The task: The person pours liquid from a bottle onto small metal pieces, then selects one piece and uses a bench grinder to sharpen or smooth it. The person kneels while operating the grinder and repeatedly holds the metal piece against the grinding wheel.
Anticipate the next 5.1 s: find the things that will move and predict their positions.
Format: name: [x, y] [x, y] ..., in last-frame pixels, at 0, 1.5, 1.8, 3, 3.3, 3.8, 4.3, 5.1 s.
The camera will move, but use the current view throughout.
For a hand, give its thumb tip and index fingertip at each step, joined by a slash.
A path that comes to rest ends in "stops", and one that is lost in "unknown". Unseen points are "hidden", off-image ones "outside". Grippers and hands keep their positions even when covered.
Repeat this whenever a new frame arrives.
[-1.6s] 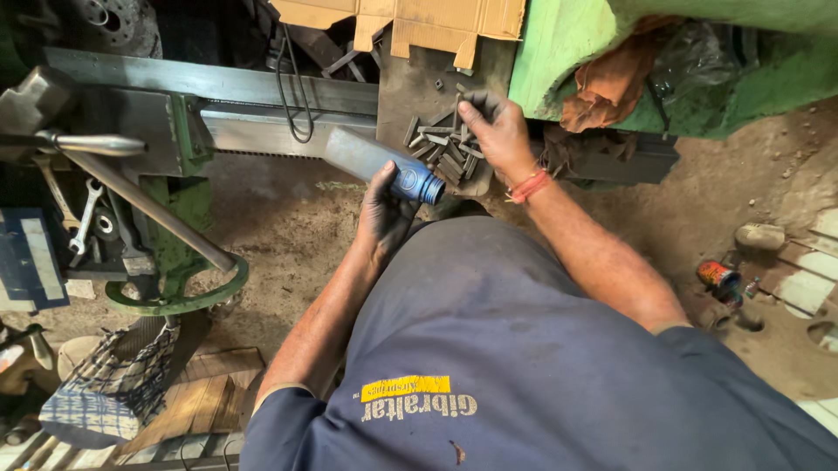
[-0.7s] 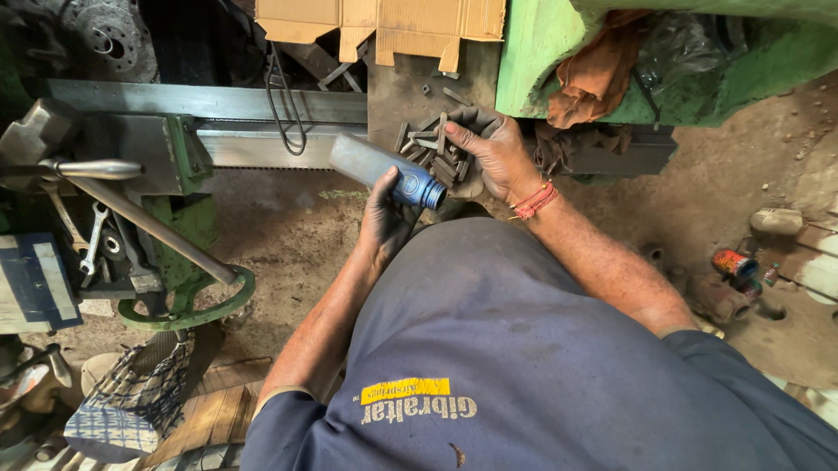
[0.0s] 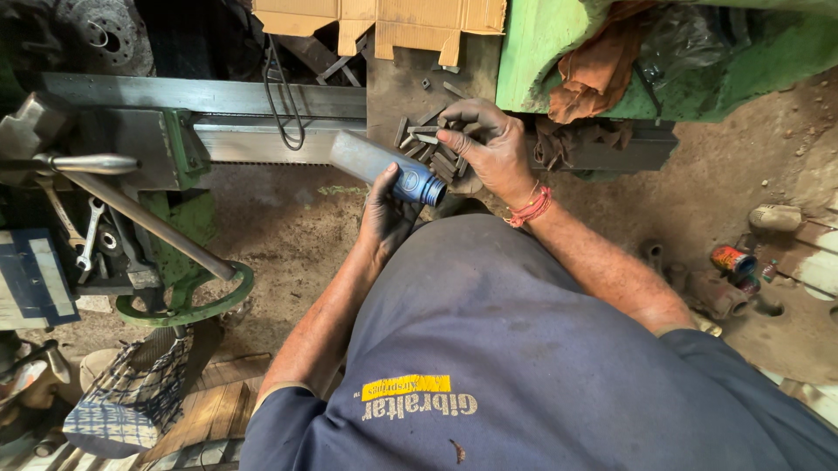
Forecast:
blue and grey plastic bottle: [385, 167] [369, 171] [362, 176] [417, 186] [380, 159] [356, 155] [357, 159] [362, 162]
small steel tool bit: [424, 130] [478, 127] hidden hidden hidden hidden hidden hidden
short brass-tipped tool bit: hidden hidden hidden hidden hidden [459, 166] [459, 143] [444, 144]
left hand: [393, 166]/[408, 165] [369, 166]/[389, 164] [361, 173]/[379, 171] [451, 218]/[428, 170] [415, 184]/[390, 140] [368, 158]/[376, 153] stops
right hand: [441, 136]/[446, 118] [476, 135]/[481, 123] [474, 148]/[481, 131] [442, 154]/[413, 163] [449, 166]/[427, 170] [480, 165]/[449, 154] [465, 160]/[460, 147] [454, 150]/[451, 142]

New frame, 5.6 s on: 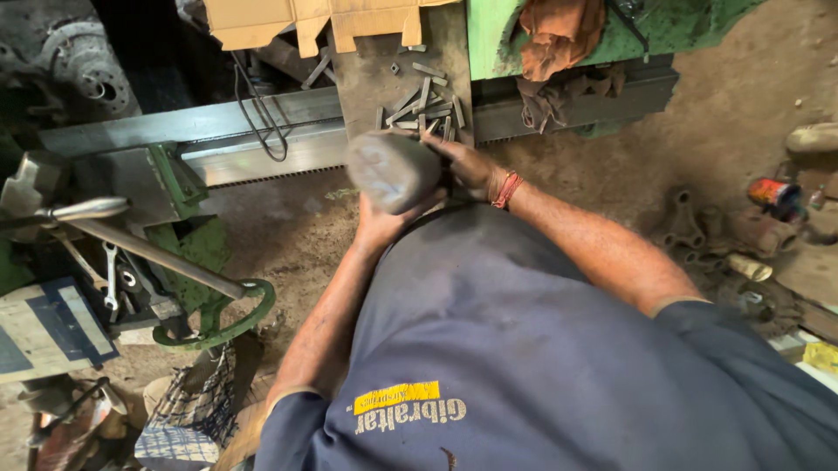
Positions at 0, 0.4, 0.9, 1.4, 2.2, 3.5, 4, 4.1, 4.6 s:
blue and grey plastic bottle: [393, 170] [393, 180] [363, 167] [341, 152] [338, 157] [372, 167] [347, 148] [341, 147] [336, 150]
long square steel tool bit: hidden hidden hidden hidden hidden hidden [436, 148] [448, 141] [457, 122]
left hand: [442, 198]/[412, 153] [431, 201]/[410, 153] [418, 191]/[404, 168] [344, 153]/[361, 138] [338, 153]/[353, 147] [427, 185]/[405, 150] [355, 144]/[366, 134] [344, 141]/[357, 133] [342, 145]/[354, 138]
right hand: [429, 139]/[407, 143] [423, 129]/[402, 133] [423, 132]/[402, 145] [444, 142]/[424, 130] [442, 134]/[434, 108] [431, 147]/[415, 149] [439, 156]/[429, 146] [452, 149]/[441, 140] [455, 129]/[454, 114]

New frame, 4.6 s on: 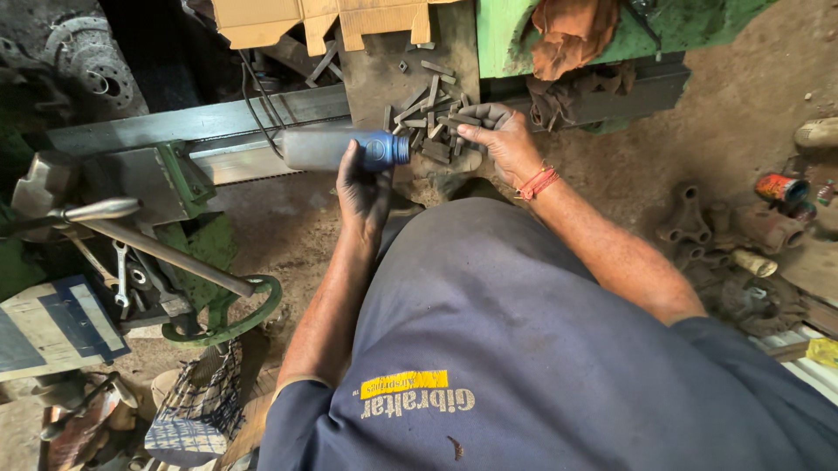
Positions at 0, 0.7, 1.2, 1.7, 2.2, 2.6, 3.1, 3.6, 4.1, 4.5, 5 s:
long square steel tool bit: [465, 120] [453, 112] [457, 118] [471, 116] [461, 118] [457, 129] [441, 78] [423, 68] stops
right hand: [463, 128]/[462, 112] [452, 114]/[453, 100] [467, 114]/[454, 114] [481, 113]/[465, 116] [476, 125]/[461, 124] [461, 129]/[460, 118] [454, 90]/[453, 76] [456, 117]/[454, 106] [461, 111]/[457, 102] [459, 135]/[462, 118] [443, 124]/[455, 118]

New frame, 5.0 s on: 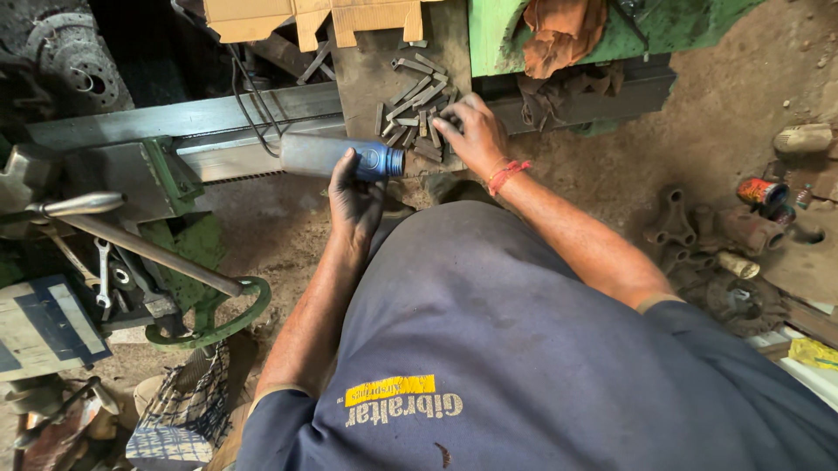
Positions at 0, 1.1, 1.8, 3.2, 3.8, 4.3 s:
blue and grey plastic bottle: [340, 157] [342, 156] [341, 156] [340, 151] [340, 153] [394, 165]
thin steel tool bit: [436, 128] [435, 122] [431, 117] [458, 118] [460, 119] hidden
left hand: [348, 152]/[354, 149] [348, 150]/[357, 149] [348, 150]/[358, 148] [348, 145]/[355, 145] [345, 146]/[355, 145] [436, 195]/[408, 146]
right hand: [435, 123]/[447, 117] [446, 120]/[424, 119] [443, 118]/[430, 110] [454, 122]/[460, 113] [462, 127]/[466, 117] [434, 124]/[415, 153]

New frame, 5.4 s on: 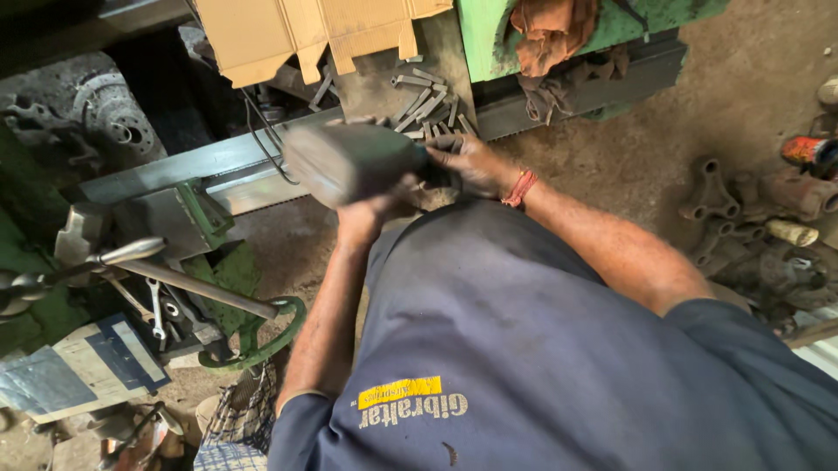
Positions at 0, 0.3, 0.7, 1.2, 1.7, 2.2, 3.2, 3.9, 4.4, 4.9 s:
blue and grey plastic bottle: [354, 160] [340, 156] [325, 152] [342, 174] [340, 172] [346, 175] [346, 179] [363, 159] [349, 161] [344, 173]
grey square steel tool bit: hidden [423, 157] [426, 120] [438, 84] [419, 88] [432, 96] hidden hidden hidden hidden
left hand: [411, 180]/[360, 129] [343, 150]/[360, 135] [319, 146]/[336, 134] [341, 167]/[352, 162] [341, 166]/[354, 160] [344, 169]/[358, 164] [345, 173]/[360, 166] [419, 183]/[394, 152] [355, 160]/[365, 152] [345, 169]/[363, 158]
right hand: [430, 151]/[416, 153] [434, 159]/[428, 156] [442, 130]/[434, 127] [423, 85]/[421, 67] [418, 81]/[421, 73] [426, 96]/[428, 100] [427, 101]/[420, 102] [429, 136]/[406, 145] [431, 144]/[422, 150] [445, 132]/[437, 113]

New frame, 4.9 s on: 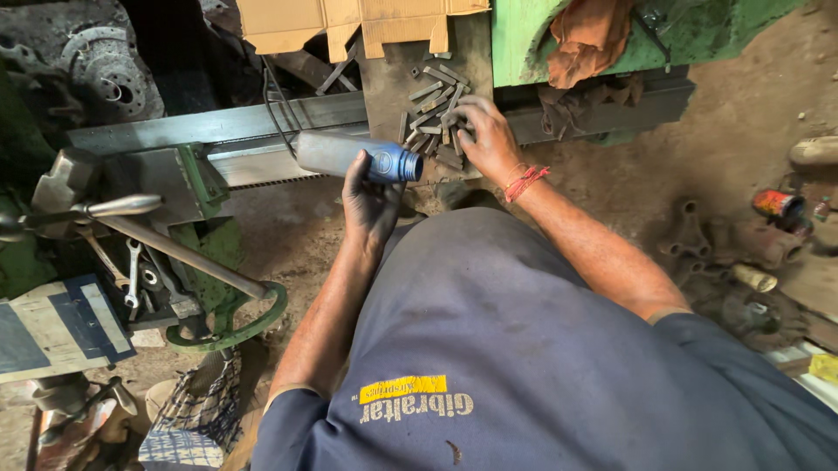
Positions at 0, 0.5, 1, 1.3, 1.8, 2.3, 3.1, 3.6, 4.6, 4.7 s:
blue and grey plastic bottle: [356, 157] [365, 168] [341, 197] [333, 209] [314, 195] [316, 198] [315, 197] [321, 198] stops
long square steel tool bit: hidden hidden hidden [267, 207] [271, 208] [268, 207] [270, 201] [284, 172] [315, 122] [315, 125]
left hand: [359, 153]/[377, 146] [372, 164]/[381, 163] [339, 187]/[356, 171] [333, 207]/[345, 189] [335, 194]/[342, 184] [333, 195]/[343, 184] [330, 193]/[345, 181] stops
right hand: [461, 132]/[456, 112] [421, 82]/[426, 78] [338, 138]/[331, 125] [266, 200]/[251, 185] [273, 199]/[257, 195] [267, 199]/[254, 186] [272, 189]/[254, 184] [284, 157]/[274, 163] [326, 109]/[300, 112] [327, 114]/[300, 114]

